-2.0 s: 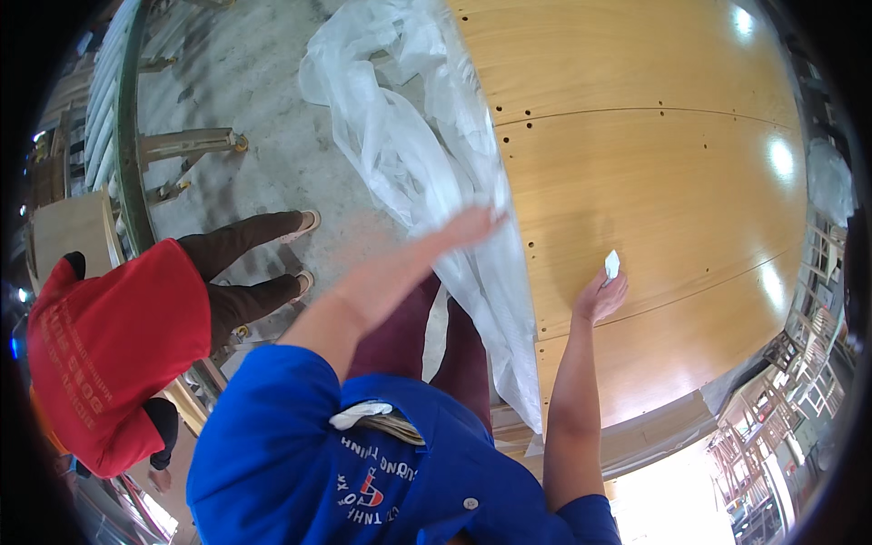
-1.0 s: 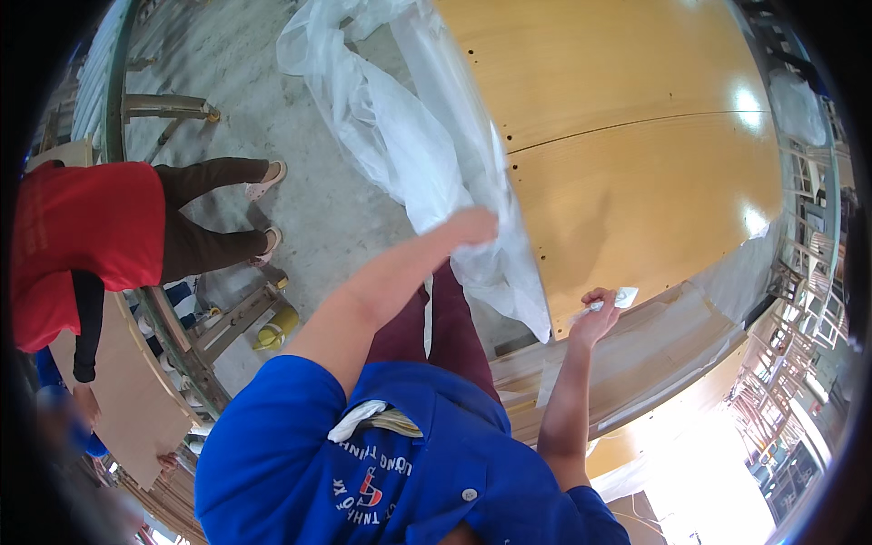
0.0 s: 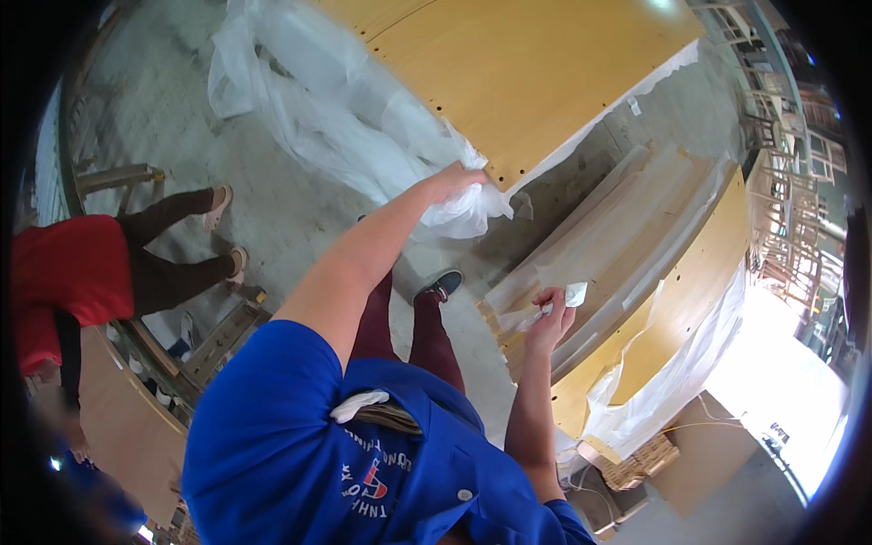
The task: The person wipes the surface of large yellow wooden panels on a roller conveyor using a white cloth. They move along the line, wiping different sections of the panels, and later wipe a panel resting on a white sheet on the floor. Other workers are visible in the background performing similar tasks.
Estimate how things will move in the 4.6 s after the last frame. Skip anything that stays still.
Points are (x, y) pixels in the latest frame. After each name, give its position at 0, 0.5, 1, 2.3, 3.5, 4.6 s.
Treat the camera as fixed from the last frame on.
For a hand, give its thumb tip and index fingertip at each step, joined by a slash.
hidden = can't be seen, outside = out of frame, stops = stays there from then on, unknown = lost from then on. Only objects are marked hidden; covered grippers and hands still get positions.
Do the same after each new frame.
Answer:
white foam wrapping sheet: (368, 150) (415, 227) (315, 170) (413, 170) (299, 435) outside
small white plastic glue bag: (568, 297) (569, 272) hidden (494, 148) hidden hidden
left hand: (491, 180)/(484, 184) (483, 328)/(462, 321) (258, 82)/(318, 51) (388, 210)/(372, 137) (289, 527)/(260, 538) outside
right hand: (561, 290)/(548, 295) (555, 271)/(542, 275) (362, 184)/(420, 100) (417, 216)/(420, 103) (343, 384)/(341, 375) (361, 538)/(375, 542)

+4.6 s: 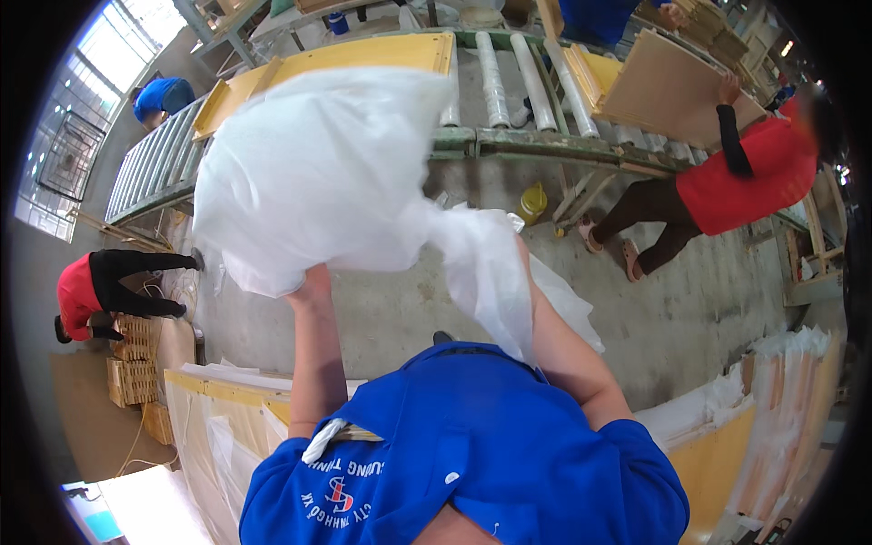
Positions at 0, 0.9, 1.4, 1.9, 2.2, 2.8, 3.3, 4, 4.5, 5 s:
white foam wrapping sheet: (341, 184) (325, 184) (429, 217) (386, 187) (345, 188) (329, 178) (298, 206) (202, 251) (272, 172) (303, 163)
small white plastic glue bag: hidden (484, 236) (484, 124) hidden hidden hidden (326, 151) (313, 65) stops
left hand: (279, 238)/(270, 209) (311, 210)/(278, 196) (384, 231)/(379, 213) (373, 238)/(345, 234) (358, 254)/(352, 240) (295, 265)/(339, 228) (275, 232)/(287, 220) (210, 257)/(209, 264) (281, 184)/(277, 180) (307, 190)/(308, 187)
right hand: (482, 219)/(457, 219) (486, 266)/(482, 244) (464, 144)/(474, 131) (440, 168)/(403, 182) (382, 168)/(356, 181) (343, 166)/(333, 151) (317, 183)/(308, 162) (305, 75)/(307, 72) (316, 73)/(316, 73) (312, 67)/(315, 71)

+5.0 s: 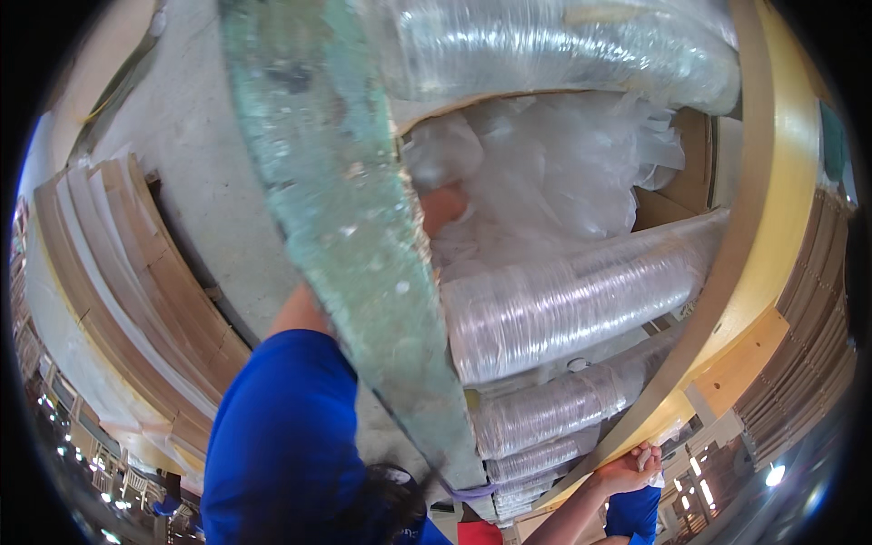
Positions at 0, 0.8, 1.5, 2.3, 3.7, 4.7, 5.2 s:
white foam wrapping sheet: (531, 177) (550, 162) hidden hidden hidden hidden hidden
small white plastic glue bag: (653, 471) (650, 468) (590, 482) outside outside (264, 510) (259, 497)
left hand: (463, 211)/(473, 197) (482, 202)/(485, 192) (349, 381)/(355, 365) outside outside (297, 509)/(296, 502) (295, 501)/(292, 491)
right hand: (657, 462)/(652, 455) (650, 451)/(650, 455) (579, 485)/(593, 479) outside outside (268, 512)/(271, 509) (263, 499)/(266, 496)

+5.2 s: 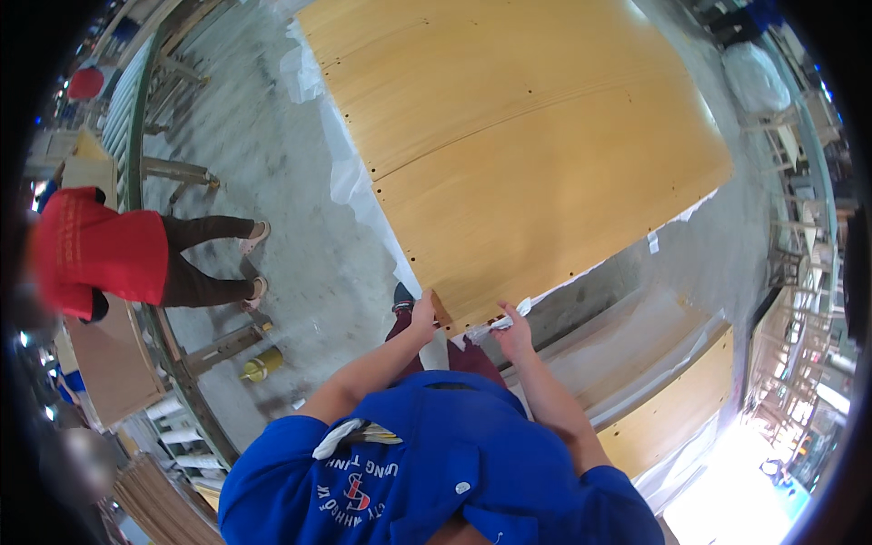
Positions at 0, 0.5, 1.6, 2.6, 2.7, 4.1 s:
small white plastic glue bag: (514, 315) (597, 286) (478, 237) (510, 241) (510, 238) (425, 200)
yellow wooden panel with drilled holes: (559, 198) (559, 195) (489, 156) (489, 132) stops
left hand: (434, 289)/(440, 297) (427, 296)/(436, 304) (307, 167)/(294, 165) (497, 246)/(514, 246) (495, 246)/(511, 248) (414, 214)/(434, 222)
right hand: (507, 305)/(498, 302) (602, 269)/(595, 263) (476, 239)/(469, 231) (521, 237)/(487, 216) (519, 236)/(485, 216) (436, 188)/(414, 182)

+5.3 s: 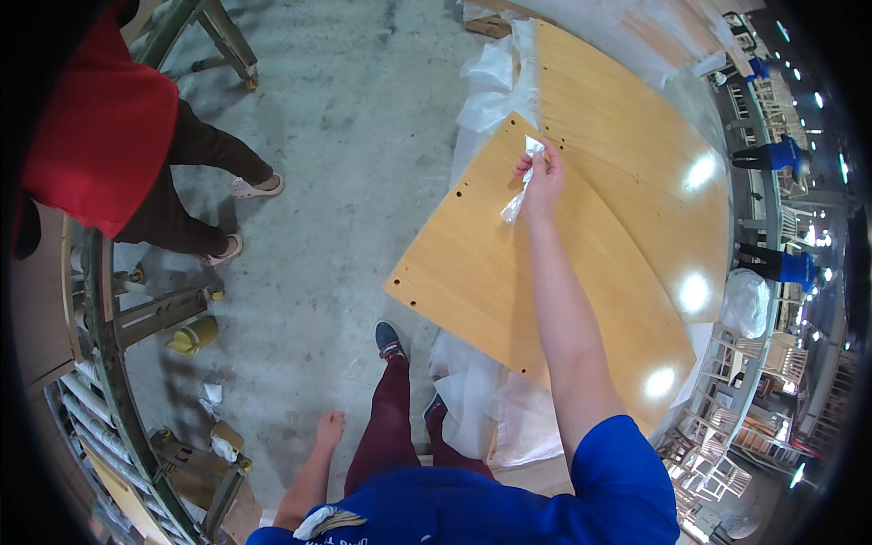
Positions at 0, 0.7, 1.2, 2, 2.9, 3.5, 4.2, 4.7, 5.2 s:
small white plastic glue bag: (530, 163) (521, 134) (519, 136) (471, 201) (427, 256) (409, 283) (420, 272) (403, 276) (418, 293)
left hand: (345, 409)/(347, 414) (358, 400)/(364, 404) (349, 411)/(356, 415) (357, 410)/(363, 412) (368, 412)/(372, 413) (371, 412)/(376, 413) (391, 434)/(395, 432) (378, 450)/(381, 449) (381, 442)/(385, 440)
right hand: (538, 150)/(534, 138) (527, 123)/(527, 119) (526, 124)/(527, 121) (478, 196)/(476, 190) (434, 253)/(431, 247) (416, 281)/(413, 276) (423, 265)/(417, 260) (407, 272)/(407, 266) (422, 290)/(422, 285)

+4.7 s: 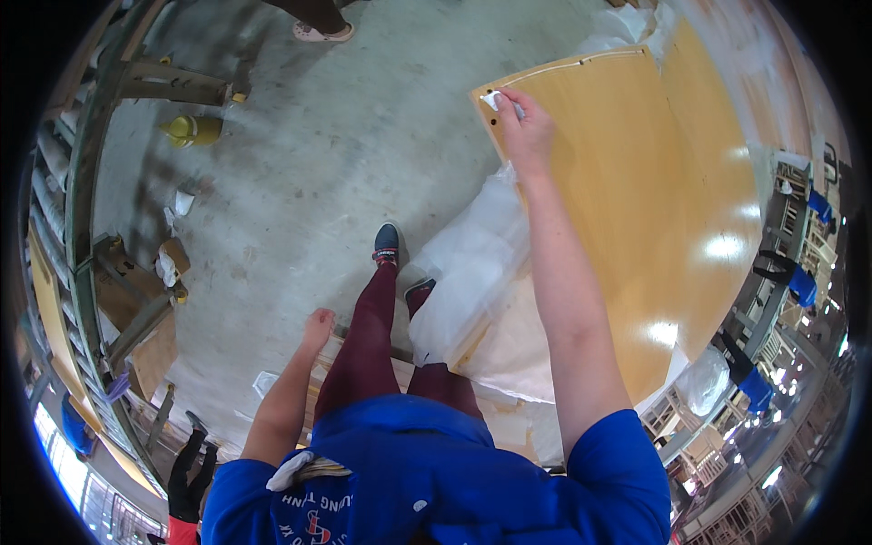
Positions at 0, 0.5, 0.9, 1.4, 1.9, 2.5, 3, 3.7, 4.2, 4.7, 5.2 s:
small white plastic glue bag: (493, 102) (500, 125) (512, 151) (545, 238) (548, 263) (549, 265) (550, 274) (565, 348) (568, 351) (573, 375) (577, 399)
left hand: (333, 311)/(335, 313) (342, 302)/(346, 303) (335, 308)/(339, 309) (352, 311)/(355, 312) (355, 314)/(357, 315) (360, 317)/(362, 317) (369, 316)/(369, 316) (385, 319)/(384, 320) (393, 323)/(390, 325) (446, 369)/(433, 367) (614, 347)/(620, 340)
right hand: (502, 98)/(501, 96) (509, 122)/(508, 121) (518, 149)/(518, 149) (550, 237)/(548, 234) (554, 263)/(552, 261) (554, 268)/(552, 262) (553, 277)/(551, 272) (569, 348)/(568, 345) (570, 351)/(570, 350) (575, 375)/(577, 374) (579, 400)/(579, 398)

